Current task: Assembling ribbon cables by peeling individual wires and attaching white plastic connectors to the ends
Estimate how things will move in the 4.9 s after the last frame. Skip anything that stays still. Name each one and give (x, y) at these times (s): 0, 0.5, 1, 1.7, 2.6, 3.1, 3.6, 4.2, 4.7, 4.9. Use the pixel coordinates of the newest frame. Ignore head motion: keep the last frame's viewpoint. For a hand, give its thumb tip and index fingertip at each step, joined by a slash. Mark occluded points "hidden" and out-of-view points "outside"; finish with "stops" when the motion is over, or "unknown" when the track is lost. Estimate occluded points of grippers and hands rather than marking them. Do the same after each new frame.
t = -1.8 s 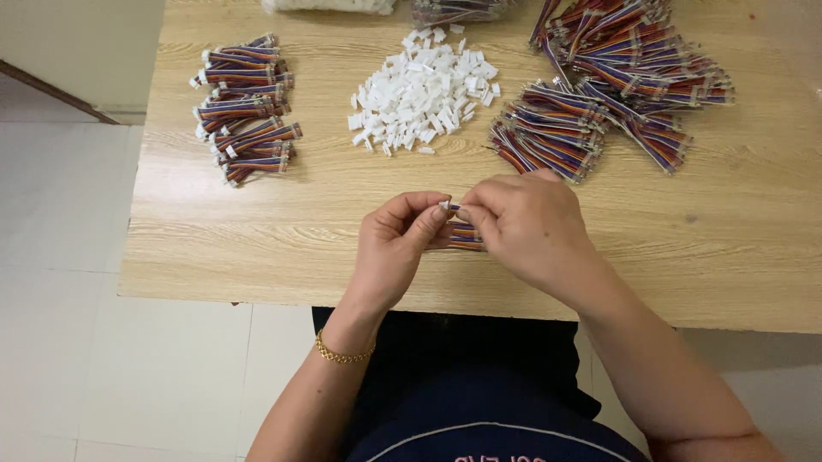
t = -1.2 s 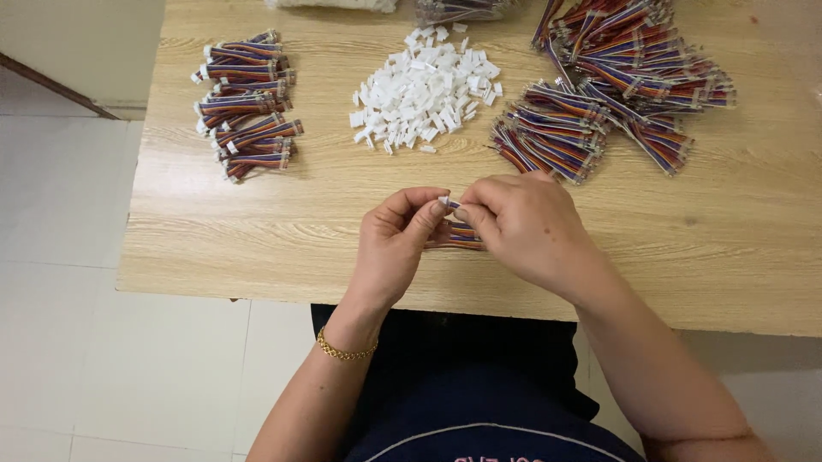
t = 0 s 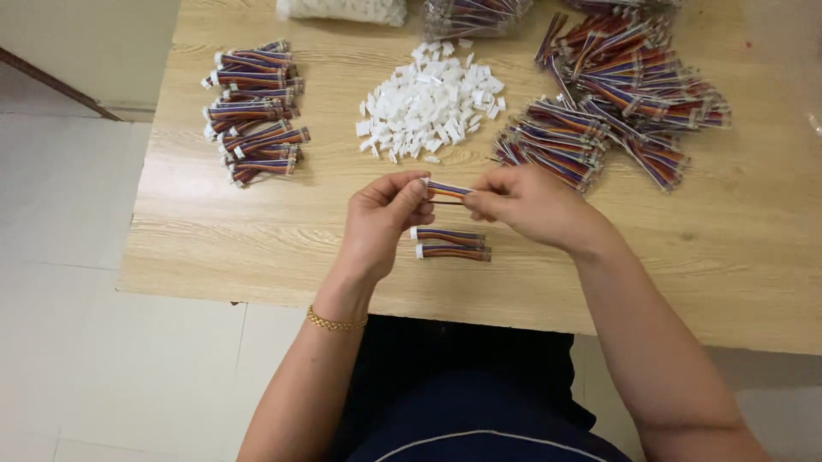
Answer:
left hand: (421, 183)/(425, 177) (419, 192)/(429, 194) (425, 195)/(429, 198) (436, 200)/(434, 192) (435, 192)/(447, 185) (436, 191)/(447, 186) stops
right hand: (469, 201)/(467, 209) (483, 201)/(488, 209) (493, 205)/(493, 213) (469, 207)/(466, 210) (468, 203)/(474, 213) (469, 204)/(477, 215) (472, 197)/(481, 211) (469, 206)/(478, 219) (474, 200)/(486, 213) (475, 198)/(484, 212)

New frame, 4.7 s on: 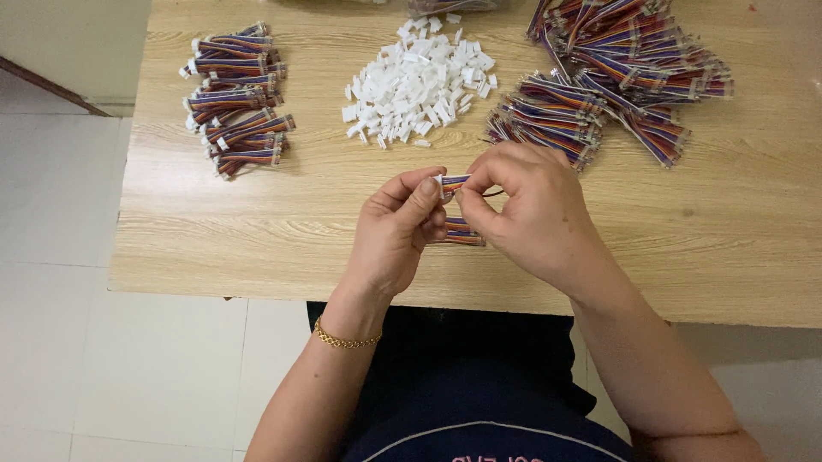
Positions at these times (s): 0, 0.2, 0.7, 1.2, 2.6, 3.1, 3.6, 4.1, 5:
multicolored ribbon cable with white connector: (462, 184) (462, 180) (461, 181) (461, 184) (474, 207) (474, 207) (474, 207) (474, 207) hidden
multicolored ribbon cable without connector: hidden hidden hidden hidden (526, 169) (532, 168) (529, 175) (526, 183) (505, 193)
left hand: (431, 182)/(441, 174) (431, 178)/(441, 171) (433, 181)/(437, 173) (439, 187)/(442, 177) (416, 209)/(421, 197) (441, 210)/(450, 199) (459, 212)/(467, 205) (484, 211)/(486, 184) (502, 208)/(509, 208)
right hand: (463, 189)/(476, 201) (463, 186)/(474, 200) (461, 185)/(466, 193) (460, 191)/(463, 200) (534, 196)/(555, 183) (550, 188)/(563, 180) (547, 196)/(563, 178) (534, 225)/(546, 219) (510, 172)/(511, 155)

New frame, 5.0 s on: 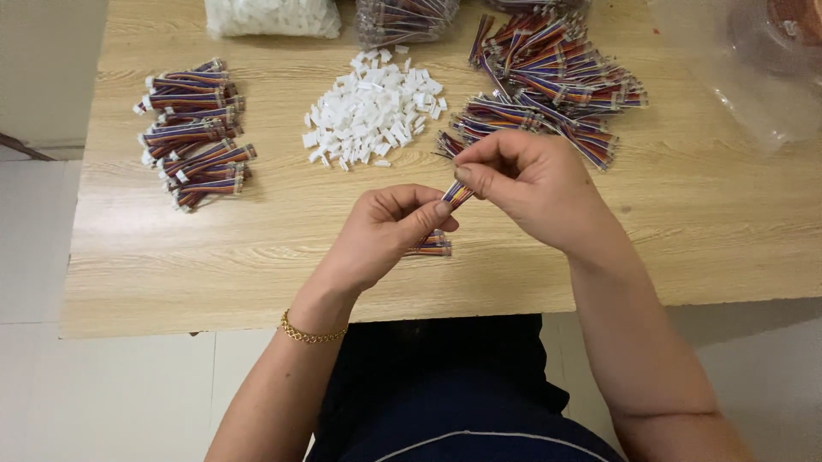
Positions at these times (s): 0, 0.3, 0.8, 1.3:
left hand: (453, 208)/(461, 208) (455, 211)/(460, 212) (456, 214)/(461, 221) (427, 220)/(433, 226)
right hand: (458, 175)/(457, 160) (458, 179)/(452, 170) (465, 185)/(459, 182) (486, 169)/(482, 162)

